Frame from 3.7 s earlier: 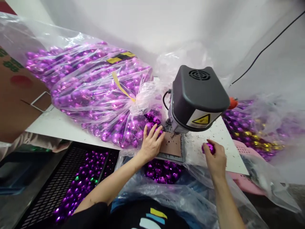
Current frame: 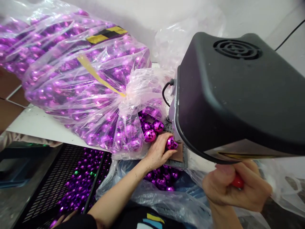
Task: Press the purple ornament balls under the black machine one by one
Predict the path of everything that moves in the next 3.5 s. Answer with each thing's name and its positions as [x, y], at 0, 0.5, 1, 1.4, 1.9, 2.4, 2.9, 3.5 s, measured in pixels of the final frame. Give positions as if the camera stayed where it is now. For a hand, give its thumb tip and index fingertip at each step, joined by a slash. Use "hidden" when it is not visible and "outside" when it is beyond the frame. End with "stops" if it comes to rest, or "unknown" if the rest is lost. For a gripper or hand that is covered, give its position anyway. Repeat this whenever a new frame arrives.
red-handled press lever: [237, 181] [252, 165] [270, 146] [289, 128] [280, 115] [264, 100] [269, 102] [258, 97]
shiny purple ornament ball: [151, 135] [151, 135] [151, 135] [149, 129] [163, 149] [168, 142] [167, 141] hidden
left hand: [176, 151]/[174, 136] [177, 151]/[175, 136] [164, 158]/[162, 138] [150, 134]/[150, 122] [160, 147]/[163, 137] [169, 146]/[167, 135] [171, 145]/[167, 134] [168, 141]/[166, 136]

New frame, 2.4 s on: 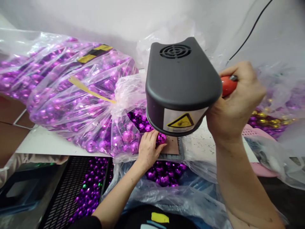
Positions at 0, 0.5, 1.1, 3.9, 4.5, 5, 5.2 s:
red-handled press lever: [228, 85] [230, 86] [227, 84] [243, 140] [241, 117] stops
shiny purple ornament ball: [161, 138] [161, 137] hidden [167, 140] [164, 150] [164, 150] [179, 152]
shiny purple ornament ball: hidden hidden hidden [151, 126] [148, 129] [150, 156] [163, 174]
left hand: [164, 142]/[160, 131] [165, 140]/[161, 131] [161, 137]/[160, 133] [169, 146]/[166, 134] [149, 137]/[155, 127] [148, 163]/[162, 151] [165, 179]/[179, 150]
right hand: [207, 74]/[213, 83] [207, 75]/[214, 83] [209, 70]/[217, 83] [212, 130]/[207, 131] [218, 101]/[221, 118] [217, 102]/[218, 109] [217, 100]/[217, 108]

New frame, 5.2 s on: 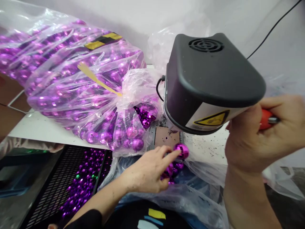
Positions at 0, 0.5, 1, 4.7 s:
red-handled press lever: [265, 119] [267, 117] [262, 94] [268, 119]
shiny purple ornament ball: [182, 151] [177, 169] hidden hidden
shiny purple ornament ball: [167, 170] [166, 180] [159, 139] hidden
left hand: [168, 176]/[184, 149] [171, 192]/[179, 172] [155, 133]/[161, 132] [158, 118]/[156, 112]
right hand: [243, 100]/[237, 109] [238, 98]/[236, 107] [237, 77]/[235, 87] [245, 103]/[236, 109]

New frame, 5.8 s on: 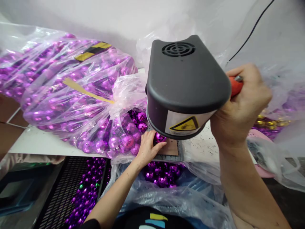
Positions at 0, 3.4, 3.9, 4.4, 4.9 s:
red-handled press lever: [234, 85] hidden hidden [246, 99] [241, 81]
shiny purple ornament ball: hidden hidden hidden [137, 119] [153, 144]
left hand: [164, 141]/[161, 133] [128, 133]/[118, 124] [139, 139]/[139, 135] [140, 121]/[138, 112] [150, 140]/[155, 138]

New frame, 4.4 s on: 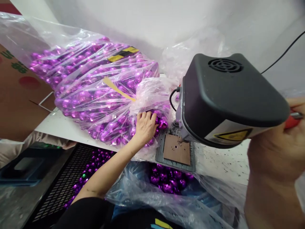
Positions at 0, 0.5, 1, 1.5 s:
red-handled press lever: [292, 120] [287, 101] [284, 105] [290, 100]
shiny purple ornament ball: [153, 120] [169, 147] [175, 144] [170, 141]
left hand: [157, 123]/[156, 114] [166, 143]/[170, 142] [179, 149]/[177, 139] [175, 144]/[172, 135]
right hand: [262, 104]/[255, 101] [260, 88]/[250, 96] [258, 90]/[253, 98] [263, 89]/[253, 99]

